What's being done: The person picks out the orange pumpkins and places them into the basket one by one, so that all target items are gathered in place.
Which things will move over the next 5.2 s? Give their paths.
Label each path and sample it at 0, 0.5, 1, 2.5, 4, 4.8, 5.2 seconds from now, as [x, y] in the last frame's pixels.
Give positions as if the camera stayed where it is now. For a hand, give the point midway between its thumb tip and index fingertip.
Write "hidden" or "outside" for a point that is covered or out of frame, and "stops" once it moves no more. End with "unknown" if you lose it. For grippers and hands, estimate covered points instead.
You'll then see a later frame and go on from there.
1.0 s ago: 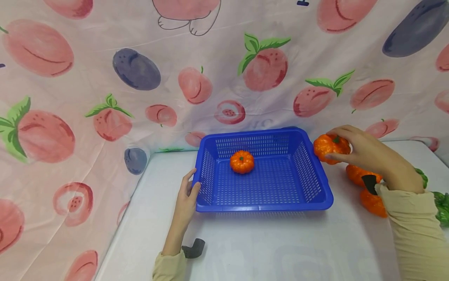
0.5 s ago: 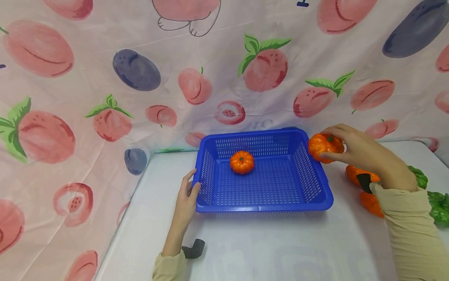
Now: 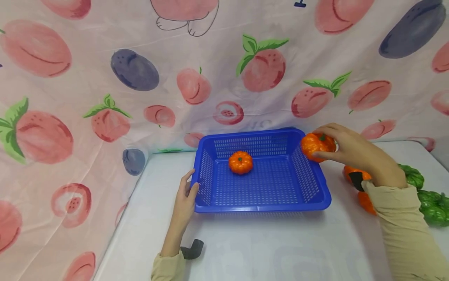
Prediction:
orange pumpkin: [318, 147] [310, 146] [301, 148] [282, 153] [271, 156] [267, 157] [267, 157]
right hand: [313, 146] [305, 146] [298, 147] [278, 152] [266, 155] [263, 155] [262, 155]

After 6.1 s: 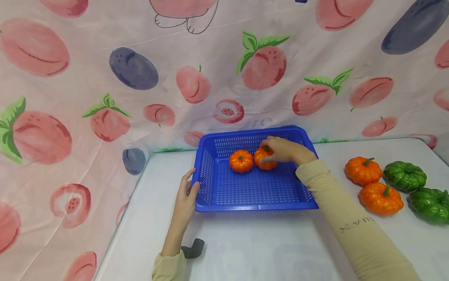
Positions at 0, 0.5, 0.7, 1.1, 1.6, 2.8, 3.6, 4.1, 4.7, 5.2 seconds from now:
right hand: [261, 155] [261, 156] [261, 156] [261, 153] [268, 151] [285, 152] [304, 154] [314, 155] [325, 158] [333, 162]

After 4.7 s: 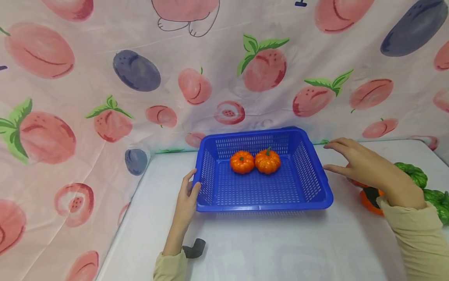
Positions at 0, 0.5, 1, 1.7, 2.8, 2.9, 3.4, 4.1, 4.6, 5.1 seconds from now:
orange pumpkin: [373, 201] [373, 201] [373, 201] [373, 201] [373, 201] [373, 201] [373, 201] [377, 199] [377, 196] [375, 191]
right hand: [325, 159] [333, 163] [342, 168] [354, 174] [365, 184] [366, 185] [369, 190] [368, 196] [368, 193] [363, 188]

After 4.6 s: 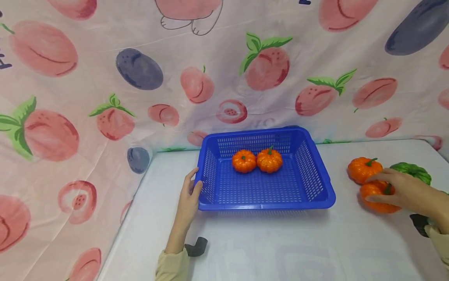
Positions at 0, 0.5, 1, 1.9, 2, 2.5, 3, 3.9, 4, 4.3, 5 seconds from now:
orange pumpkin: [381, 196] [377, 191] [369, 185] [359, 174] [358, 172] [350, 168] [340, 166] [324, 164] [324, 165] [320, 164] [305, 166]
right hand: [370, 193] [366, 188] [358, 182] [348, 170] [346, 169] [336, 165] [326, 165] [312, 165] [311, 164] [308, 166] [295, 169]

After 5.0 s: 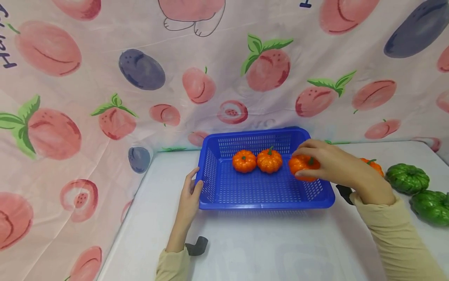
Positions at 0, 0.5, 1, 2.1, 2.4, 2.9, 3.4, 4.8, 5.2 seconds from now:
orange pumpkin: [305, 166] [297, 169] [292, 170] [282, 176] [280, 178] stops
right hand: [295, 169] [286, 171] [281, 172] [271, 175] [269, 176] [268, 177] [268, 178] [277, 172] [281, 169]

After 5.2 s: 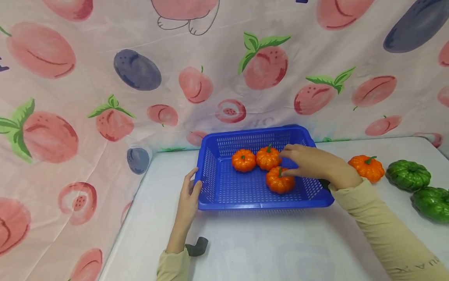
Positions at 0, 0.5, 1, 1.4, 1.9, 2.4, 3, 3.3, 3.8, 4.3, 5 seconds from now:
right hand: [281, 167] [290, 165] [298, 162] [304, 161] [311, 161] [316, 159] [324, 158] [327, 158] [332, 159] [338, 160] [346, 163]

